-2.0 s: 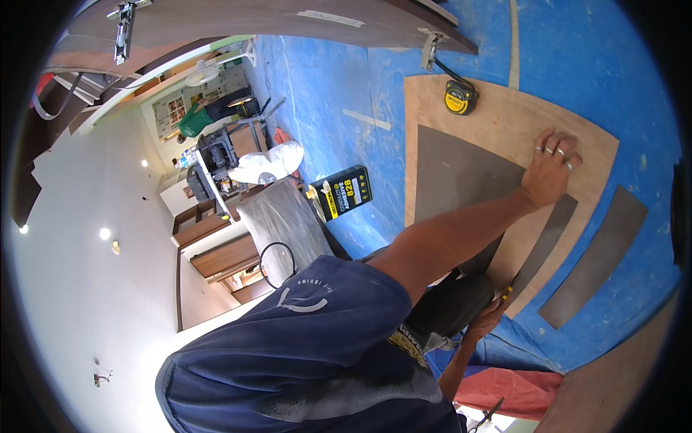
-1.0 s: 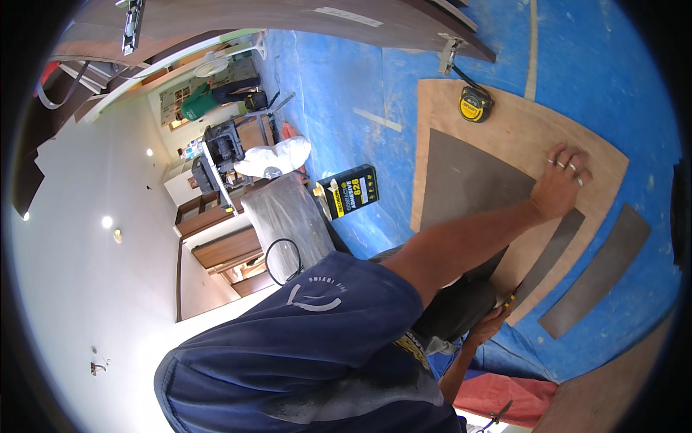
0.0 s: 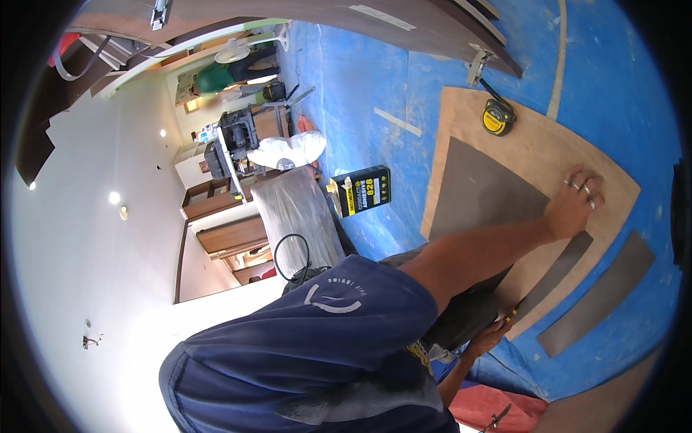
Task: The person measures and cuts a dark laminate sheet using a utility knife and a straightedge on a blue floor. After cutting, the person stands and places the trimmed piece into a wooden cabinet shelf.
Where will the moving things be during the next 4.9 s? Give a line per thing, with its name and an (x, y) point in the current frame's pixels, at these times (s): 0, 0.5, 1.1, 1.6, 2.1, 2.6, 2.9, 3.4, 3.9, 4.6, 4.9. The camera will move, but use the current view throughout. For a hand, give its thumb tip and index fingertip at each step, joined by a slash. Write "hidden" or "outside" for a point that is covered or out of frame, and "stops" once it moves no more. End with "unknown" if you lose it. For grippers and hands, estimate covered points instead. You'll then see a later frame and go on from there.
yellow and black utility knife: (509, 316) (509, 320) (536, 307) (538, 290) (535, 287) (542, 273) (550, 270) (557, 263) (568, 254) (561, 269) (557, 269)
left hand: (586, 208)/(595, 203) (589, 208)/(595, 205) (592, 210)/(598, 206) (589, 211)/(596, 207) (589, 208)/(598, 202) (598, 203)/(608, 196) (596, 203)/(606, 189) (518, 282)/(523, 278) (502, 279)/(511, 272) (558, 254)/(568, 240) (561, 251)/(571, 234)
right hand: (502, 320)/(515, 314) (501, 327)/(512, 321) (526, 300)/(537, 306) (530, 283)/(540, 285) (529, 277)/(538, 283) (534, 271)/(549, 279) (540, 269)/(556, 273) (541, 261)/(560, 264) (554, 258)/(571, 257) (548, 265)/(564, 267) (543, 262)/(560, 264)

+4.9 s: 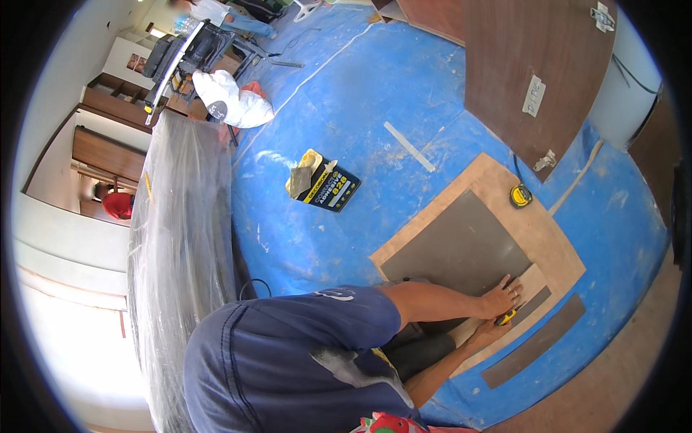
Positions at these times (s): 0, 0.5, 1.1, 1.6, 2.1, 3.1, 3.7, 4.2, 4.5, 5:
yellow and black utility knife: (506, 317) (505, 317) (512, 322) (525, 309) (533, 321) stops
left hand: (507, 306)/(517, 296) (508, 306)/(521, 296) (502, 307)/(520, 292) (489, 305)/(521, 291) (508, 307)/(525, 296) stops
right hand: (498, 310)/(506, 316) (496, 313)/(505, 316) (499, 315)/(506, 316) (515, 310)/(530, 312) (526, 318)/(538, 319) (526, 320)/(535, 326) stops

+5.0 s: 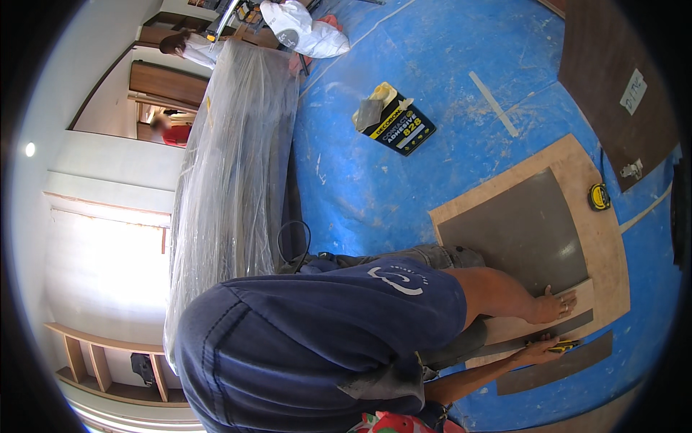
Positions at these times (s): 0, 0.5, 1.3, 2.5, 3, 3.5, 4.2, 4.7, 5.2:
yellow and black utility knife: (562, 345) (563, 346) (555, 343) (530, 346) (525, 351) (536, 337) (539, 335) (536, 335) (528, 343)
left hand: (550, 315)/(570, 313) (550, 314)/(569, 313) (543, 303)/(565, 302) (544, 306)/(567, 304) (485, 289)/(514, 275) (459, 267)/(482, 253) (461, 273)/(486, 261) (472, 292)/(498, 286) (487, 290)/(504, 282)
right hand: (559, 339)/(565, 347) (560, 338)/(563, 346) (553, 337)/(558, 343) (528, 340)/(537, 345) (521, 346)/(529, 345) (532, 333)/(541, 334) (536, 330)/(544, 332) (532, 333)/(540, 332) (527, 343)/(534, 344)

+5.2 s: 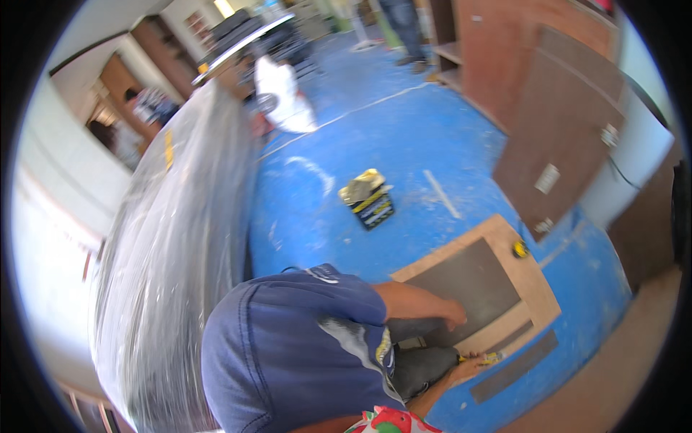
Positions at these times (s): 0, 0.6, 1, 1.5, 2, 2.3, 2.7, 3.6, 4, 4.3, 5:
yellow and black utility knife: (488, 358) (487, 358) (486, 358) (495, 362) (521, 331) (522, 330) (520, 329) (523, 327) (522, 327) (520, 328) (504, 340)
left hand: (442, 330)/(453, 323) (436, 337)/(440, 335) (443, 334)/(440, 330) (482, 335)/(500, 323) (473, 335)/(506, 325) (473, 333)/(505, 324) unknown
right hand: (487, 356)/(491, 359) (488, 354)/(487, 356) (485, 354)/(486, 356) (487, 359)/(496, 364) (508, 337)/(520, 338) (510, 335)/(521, 336) (507, 335)/(520, 334) (512, 331)/(521, 332) (512, 329)/(520, 333) (510, 331)/(518, 334) (498, 342)/(508, 343)

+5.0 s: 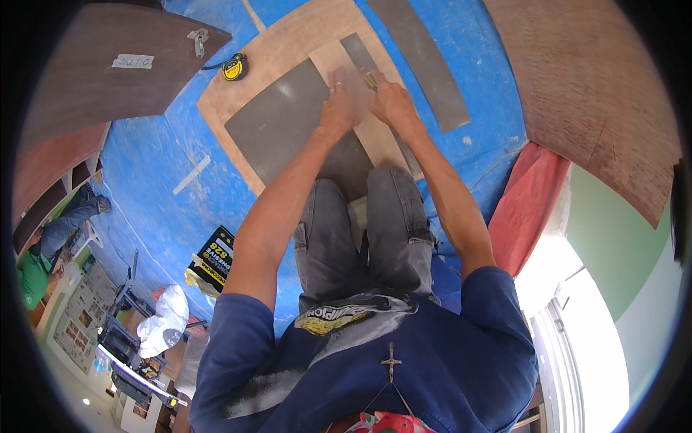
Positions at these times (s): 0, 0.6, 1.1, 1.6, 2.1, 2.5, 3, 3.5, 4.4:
yellow and black utility knife: (370, 81) (383, 104) (396, 130) (410, 155) (416, 171) (420, 185) (420, 193) (421, 198) (359, 56)
right hand: (372, 93)/(376, 73) (386, 119)/(391, 98) (400, 148)/(403, 123) (412, 170)/(415, 146) (420, 189)/(423, 166) (424, 201)/(427, 179) (424, 211)/(428, 187) (424, 216)/(430, 192) (363, 72)/(367, 50)

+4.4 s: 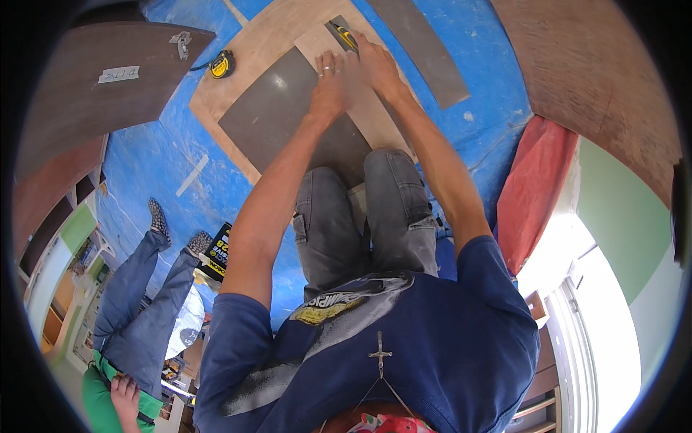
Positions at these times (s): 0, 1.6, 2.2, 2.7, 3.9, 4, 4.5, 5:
yellow and black utility knife: (346, 38) (354, 62) (387, 105) (406, 136) (423, 176) (424, 177) (441, 159) (358, 130)
left hand: (345, 97)/(337, 54) (351, 109)/(336, 59) (352, 105)/(336, 54) (353, 104)/(335, 54) (349, 102)/(333, 54) (348, 103)/(334, 55) (355, 109)/(340, 70) (328, 184)/(304, 163)
right hand: (351, 54)/(354, 32) (361, 82)/(364, 62) (389, 118)/(391, 94) (408, 152)/(410, 127) (428, 196)/(430, 171) (428, 198)/(430, 173) (436, 174)/(441, 148) (370, 145)/(358, 120)

